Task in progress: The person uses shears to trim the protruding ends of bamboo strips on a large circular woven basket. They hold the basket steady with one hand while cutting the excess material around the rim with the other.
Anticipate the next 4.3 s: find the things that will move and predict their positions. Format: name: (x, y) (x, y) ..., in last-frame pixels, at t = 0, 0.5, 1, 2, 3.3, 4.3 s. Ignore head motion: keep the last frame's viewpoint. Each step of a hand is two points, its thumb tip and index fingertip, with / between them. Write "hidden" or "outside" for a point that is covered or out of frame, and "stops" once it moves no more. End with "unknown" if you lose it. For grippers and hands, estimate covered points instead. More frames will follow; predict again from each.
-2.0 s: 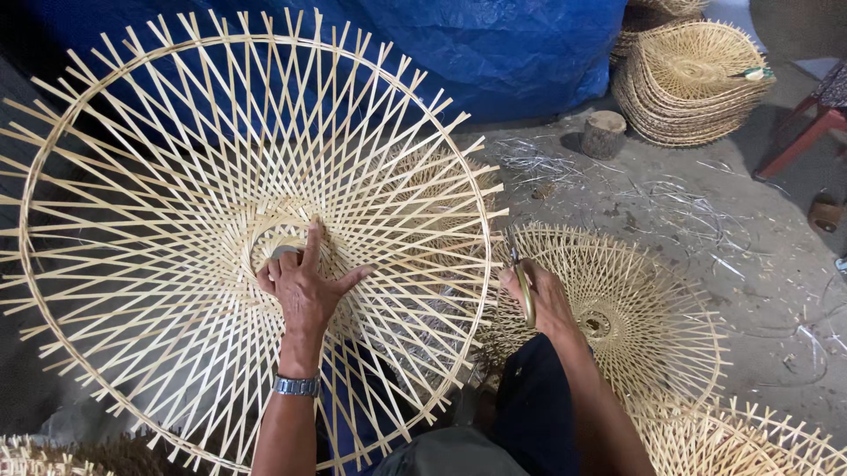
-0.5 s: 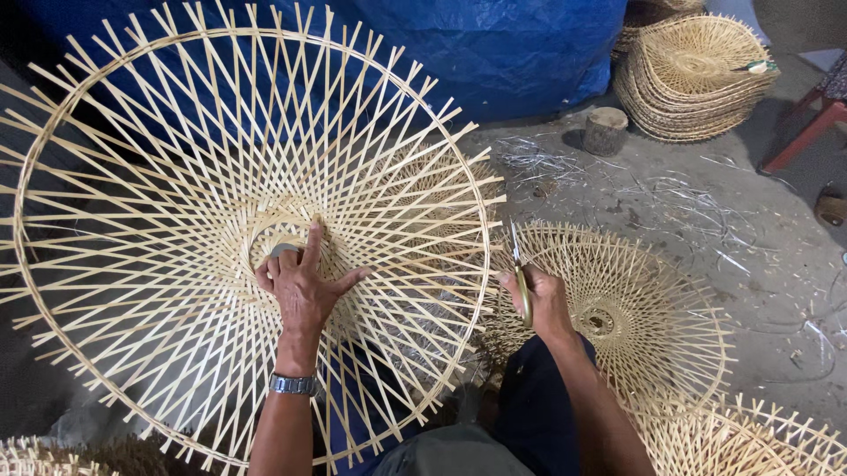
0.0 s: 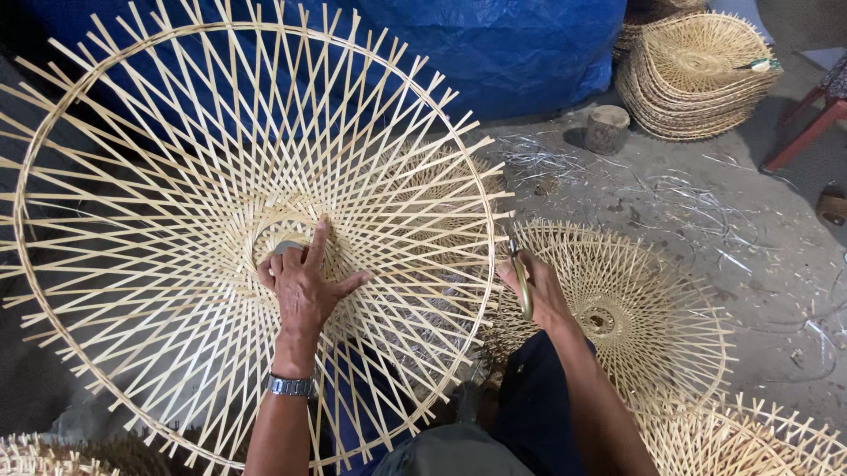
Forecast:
left hand: (372, 280)/(327, 224) (371, 281)/(327, 225) (373, 283)/(327, 225) (373, 288)/(333, 232) (362, 294)/(323, 238) (364, 304)/(330, 245)
right hand: (503, 268)/(511, 276) (505, 264)/(511, 272) (507, 262)/(510, 270) (512, 268)/(516, 278) (506, 276)/(519, 296) (496, 263)/(509, 277)

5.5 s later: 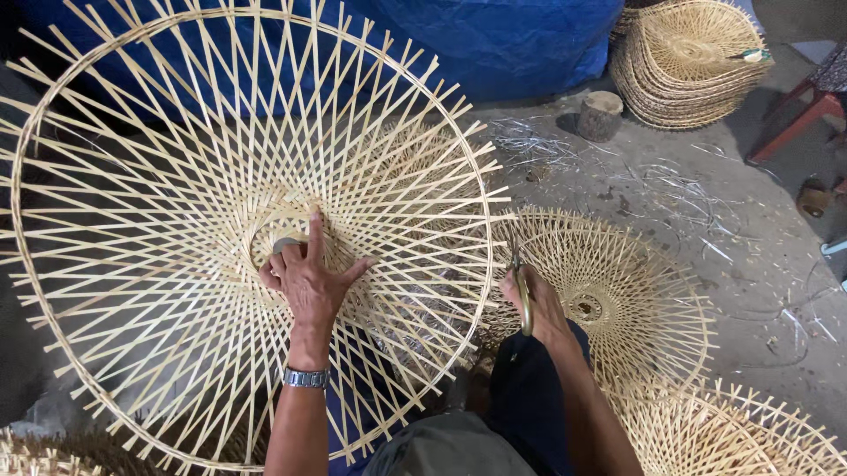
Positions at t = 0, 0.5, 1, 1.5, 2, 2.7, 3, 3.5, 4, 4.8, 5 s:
brass-handled shears: (520, 280) (513, 269) (512, 267) (512, 264) (509, 268) (515, 265) (516, 271) (512, 257) (521, 270) (513, 261) (514, 271)
left hand: (373, 263)/(318, 215) (371, 267)/(317, 218) (371, 269)/(318, 219) (371, 269)/(318, 217) (370, 271)/(320, 223) (372, 271)/(319, 220) (373, 268)/(318, 219) (373, 272)/(321, 222) (364, 276)/(319, 225) stops
right hand: (505, 280)/(509, 288) (497, 267)/(507, 277) (495, 266)/(506, 274) (501, 263)/(508, 275) (498, 270)/(504, 286) (501, 263)/(512, 272) (502, 267)/(510, 276) (500, 254)/(509, 273) (509, 271)/(511, 282) (497, 260)/(507, 280) (500, 268)/(507, 281)

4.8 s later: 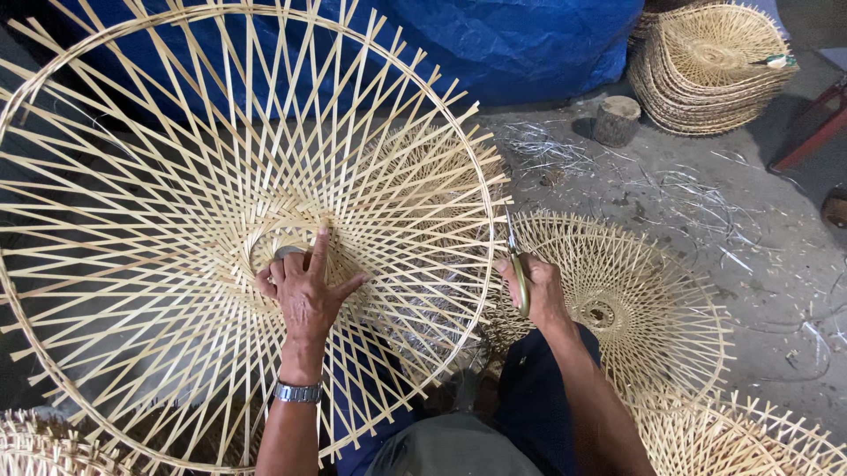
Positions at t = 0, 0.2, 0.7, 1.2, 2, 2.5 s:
large round woven bamboo basket: (254, 237) (253, 237) (254, 240) (255, 245) (264, 217) (259, 221)
brass-handled shears: (517, 266) (518, 276) (520, 262) (514, 275) (540, 280) (533, 269)
left hand: (367, 282)/(329, 230) (364, 285)/(326, 233) (368, 287)/(329, 237) (366, 293)/(326, 241) (387, 253)/(325, 207) (380, 255)/(319, 213)
right hand: (501, 264)/(511, 284) (504, 273)/(511, 286) (505, 258)/(511, 275) (496, 275)/(500, 280) (531, 278)/(525, 288) (519, 264)/(520, 279)

